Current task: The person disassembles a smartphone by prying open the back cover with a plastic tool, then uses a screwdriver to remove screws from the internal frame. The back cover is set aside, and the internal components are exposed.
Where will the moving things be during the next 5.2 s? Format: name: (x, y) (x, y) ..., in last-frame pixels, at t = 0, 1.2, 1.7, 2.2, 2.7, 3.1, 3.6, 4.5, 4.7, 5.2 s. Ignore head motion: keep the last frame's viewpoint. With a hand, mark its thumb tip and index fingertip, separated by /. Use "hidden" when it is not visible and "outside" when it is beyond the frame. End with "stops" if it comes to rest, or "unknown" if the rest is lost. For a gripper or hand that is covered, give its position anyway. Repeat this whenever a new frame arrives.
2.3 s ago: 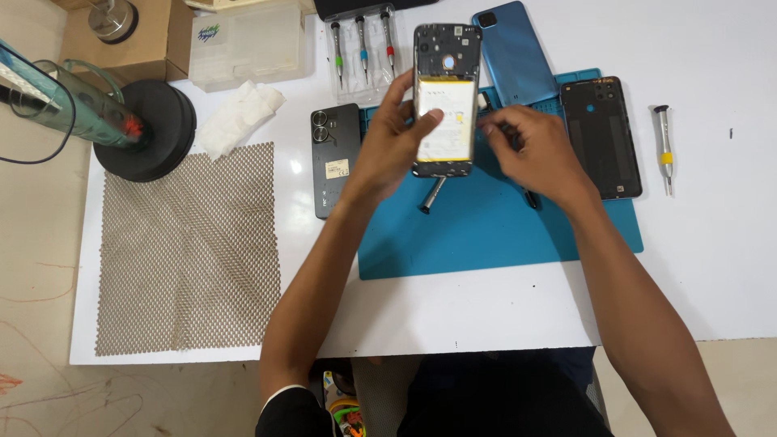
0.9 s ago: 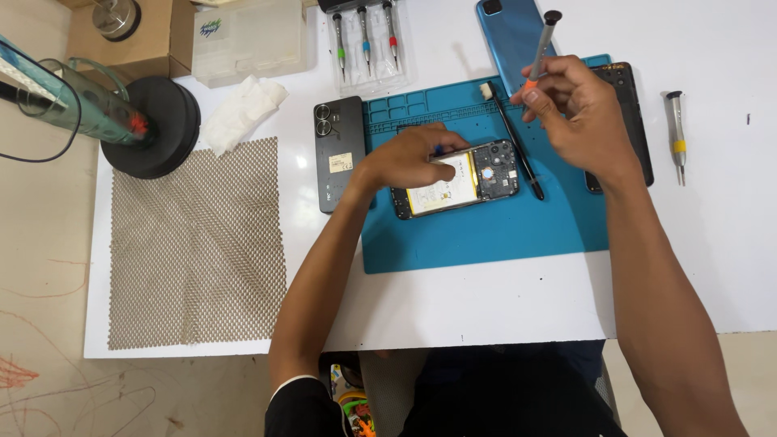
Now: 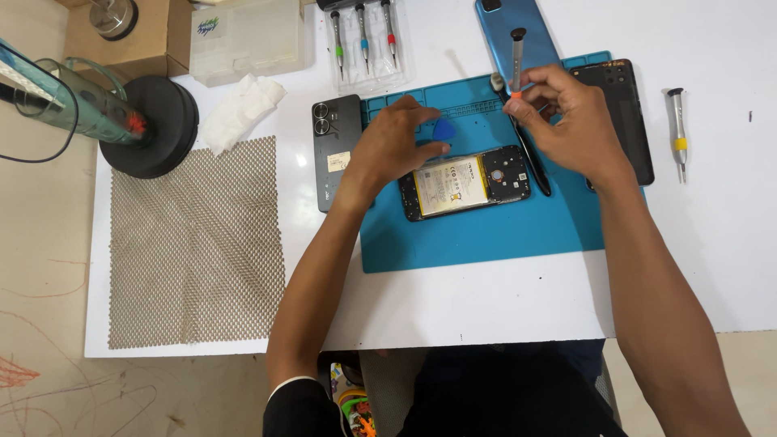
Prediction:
opened smartphone with exposed battery: (464, 183) (464, 183) (464, 183) (464, 183) (465, 182) (452, 179) (387, 133) (392, 133) stops
screwdriver with orange band: (516, 75) (458, 101) (396, 77) (413, 86) (464, 161) (452, 152) (366, 104) (370, 106) stops
black toothbrush with white bristles: (523, 137) (523, 137) (523, 137) (523, 137) (514, 132) (505, 132) (434, 152) (437, 156) (474, 148) (480, 154)
blue plastic pry pick: (443, 130) hidden (430, 108) (430, 108) (430, 108) (430, 108) hidden hidden hidden hidden
left hand: (443, 148)/(438, 115) (465, 100)/(467, 92) (402, 66)/(407, 61) (420, 87)/(426, 92) (445, 231)/(450, 165) (436, 219)/(439, 158) (380, 182)/(355, 126) (380, 184)/(355, 129) (380, 184)/(355, 129) (382, 187)/(359, 134)
right hand: (507, 107)/(514, 89) (470, 142)/(469, 114) (483, 131)/(470, 128) (512, 118)/(519, 129) (526, 123)/(532, 110) (549, 120)/(543, 96) (484, 176)/(461, 148) (482, 188)/(456, 146) (515, 176)/(496, 139) (510, 191)/(493, 150)

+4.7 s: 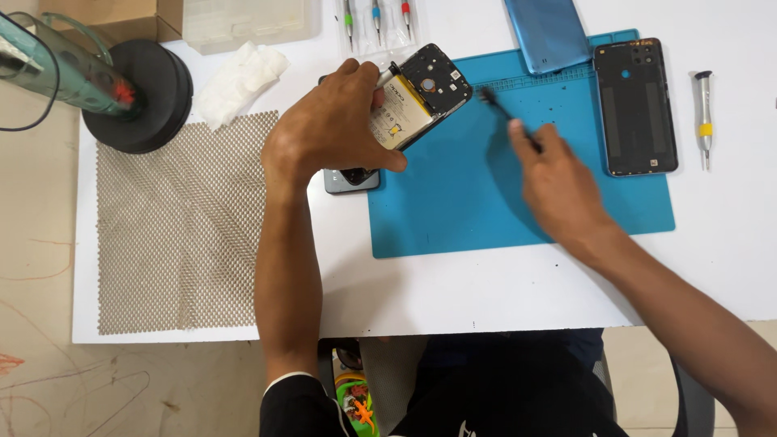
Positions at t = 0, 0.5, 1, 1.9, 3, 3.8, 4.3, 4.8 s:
opened smartphone with exposed battery: (407, 109) (411, 114) (414, 116) (418, 120) stops
screwdriver with orange band: (384, 78) (388, 83) (393, 85) (400, 89) stops
black toothbrush with white bristles: (520, 129) (512, 138) (607, 124) (583, 134) (571, 160) (576, 158) (507, 191) (544, 199)
left hand: (393, 166)/(367, 104) (395, 168)/(371, 109) (398, 170)/(375, 114) (403, 173)/(380, 116) stops
right hand: (534, 161)/(516, 121) (528, 177)/(512, 132) (612, 157)/(606, 114) (584, 174)/(577, 125) (580, 191)/(559, 157) (593, 185)/(570, 154) (536, 215)/(497, 187) (575, 229)/(544, 199)

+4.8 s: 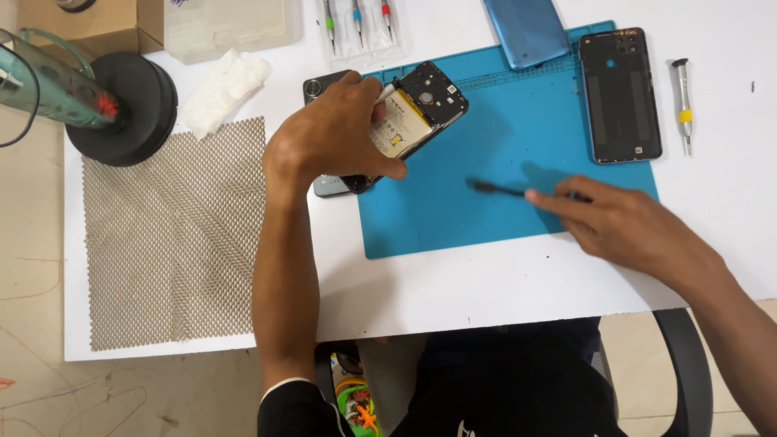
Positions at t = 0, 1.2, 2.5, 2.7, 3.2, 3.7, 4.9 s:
opened smartphone with exposed battery: (404, 123) (412, 127) (436, 128) (441, 128) (447, 130) (417, 126) (444, 130)
screwdriver with orange band: (385, 95) (394, 97) (422, 101) (426, 102) (434, 107) (402, 98) (434, 109)
black toothbrush with white bristles: (532, 194) (552, 158) (569, 147) (630, 113) (624, 118) (548, 136) (571, 135)
left hand: (393, 172)/(368, 121) (400, 175)/(377, 124) (422, 175)/(406, 122) (424, 175)/(411, 121) (431, 177)/(421, 116) (407, 169)/(387, 124) (435, 178)/(427, 114)
right hand: (565, 222)/(533, 194) (572, 182)/(551, 153) (574, 168)/(552, 143) (623, 128)/(605, 98) (608, 140)/(592, 110) (536, 154)/(521, 126) (558, 154)/(546, 124)

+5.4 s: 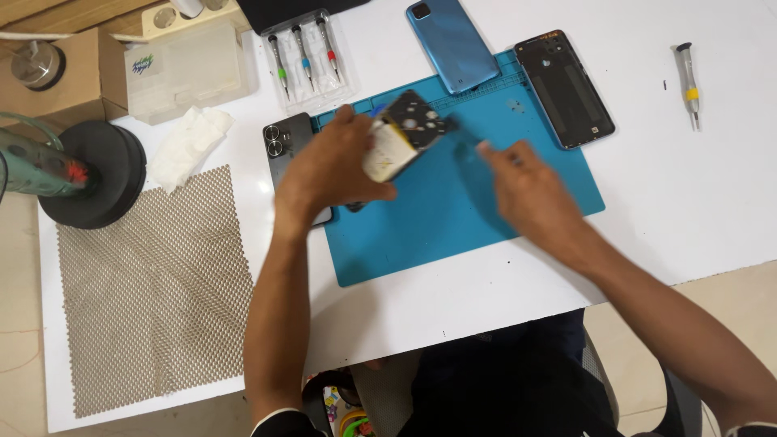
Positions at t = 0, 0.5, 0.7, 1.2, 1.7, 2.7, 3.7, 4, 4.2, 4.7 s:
opened smartphone with exposed battery: (392, 148) (418, 154) (430, 150) (429, 157) (435, 159) (435, 159) (408, 170) stops
screwdriver with orange band: (374, 126) (404, 138) (409, 135) (418, 138) (612, 93) (396, 122) (364, 157) (369, 132) (378, 133) (384, 133)
black toothbrush with white bristles: (489, 151) (523, 140) (521, 146) (526, 171) stops
screwdriver with yellow band: (690, 85) (690, 85) (690, 85) (690, 85) (725, 83) (435, 108) (437, 107) (448, 133) (449, 136) (449, 108)
left hand: (385, 194)/(367, 134) (413, 197)/(395, 154) (421, 191)/(401, 151) (445, 185)/(419, 137) (632, 96)/(606, 118) (399, 131)/(412, 132) (400, 206)/(362, 158) (366, 146)/(385, 141) (384, 142)/(385, 121) (393, 138)/(387, 123)
right hand: (500, 171)/(484, 144) (525, 161)/(515, 133) (520, 160)/(512, 139) (592, 132)/(607, 105) (686, 99)/(701, 93) (455, 123)/(453, 119) (462, 130)/(464, 124) (473, 152)/(480, 139) (473, 157)/(480, 145) (417, 181)/(446, 124)

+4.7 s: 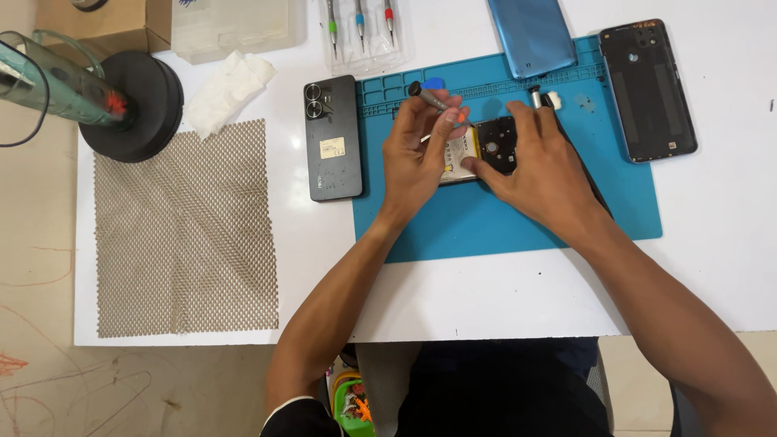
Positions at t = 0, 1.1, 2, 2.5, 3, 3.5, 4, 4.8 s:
opened smartphone with exposed battery: (459, 153) (459, 155) (464, 165) (448, 188) (456, 175) stops
screwdriver with orange band: (443, 108) (465, 107) (485, 107) (475, 120) (479, 118) (477, 115) (477, 112) (467, 112)
left hand: (452, 115)/(448, 96) (477, 117)/(460, 69) (483, 127)/(495, 75) (486, 150)/(499, 87) (481, 137)/(494, 83) (478, 131)/(492, 72) (476, 134)/(488, 74) (470, 137)/(473, 75)
right hand: (469, 166)/(516, 106) (472, 198)/(507, 110) (487, 207)/(504, 129) (480, 227)/(497, 141) (487, 216)/(501, 133) (488, 216)/(502, 136) stops

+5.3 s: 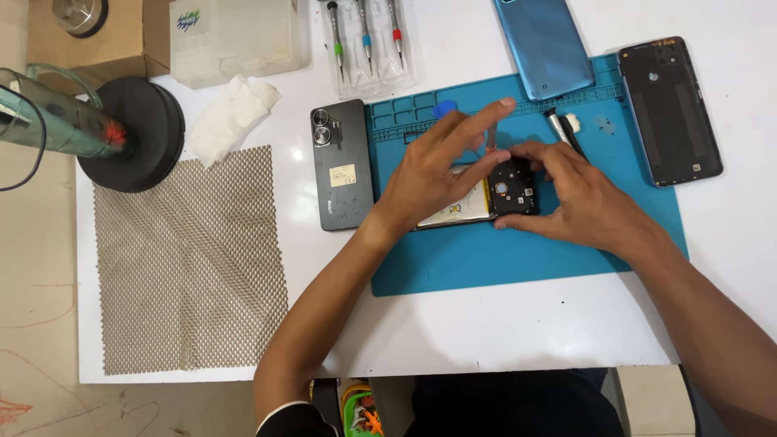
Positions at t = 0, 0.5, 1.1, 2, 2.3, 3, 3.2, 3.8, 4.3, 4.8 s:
screwdriver with orange band: (492, 137) (487, 133) (504, 130) (522, 135) (522, 135) (520, 129) (523, 131) (513, 128) (469, 149) (493, 170)
left hand: (503, 160)/(512, 101) (494, 166)/(494, 98) (518, 154)/(499, 87) (520, 143)/(535, 104) (520, 146)/(541, 105) (530, 146)/(541, 90) (526, 156)/(536, 97) (529, 152)/(519, 83) (490, 173)/(462, 106) (499, 190)/(509, 142)
right hand: (502, 236)/(516, 155) (504, 236)/(522, 134) (504, 237)/(528, 127) (504, 238)/(537, 118) (505, 238)/(535, 120) (502, 235)/(533, 116) (503, 234)/(534, 118) (503, 234)/(533, 110) (506, 237)/(530, 114) (503, 233)/(527, 113)

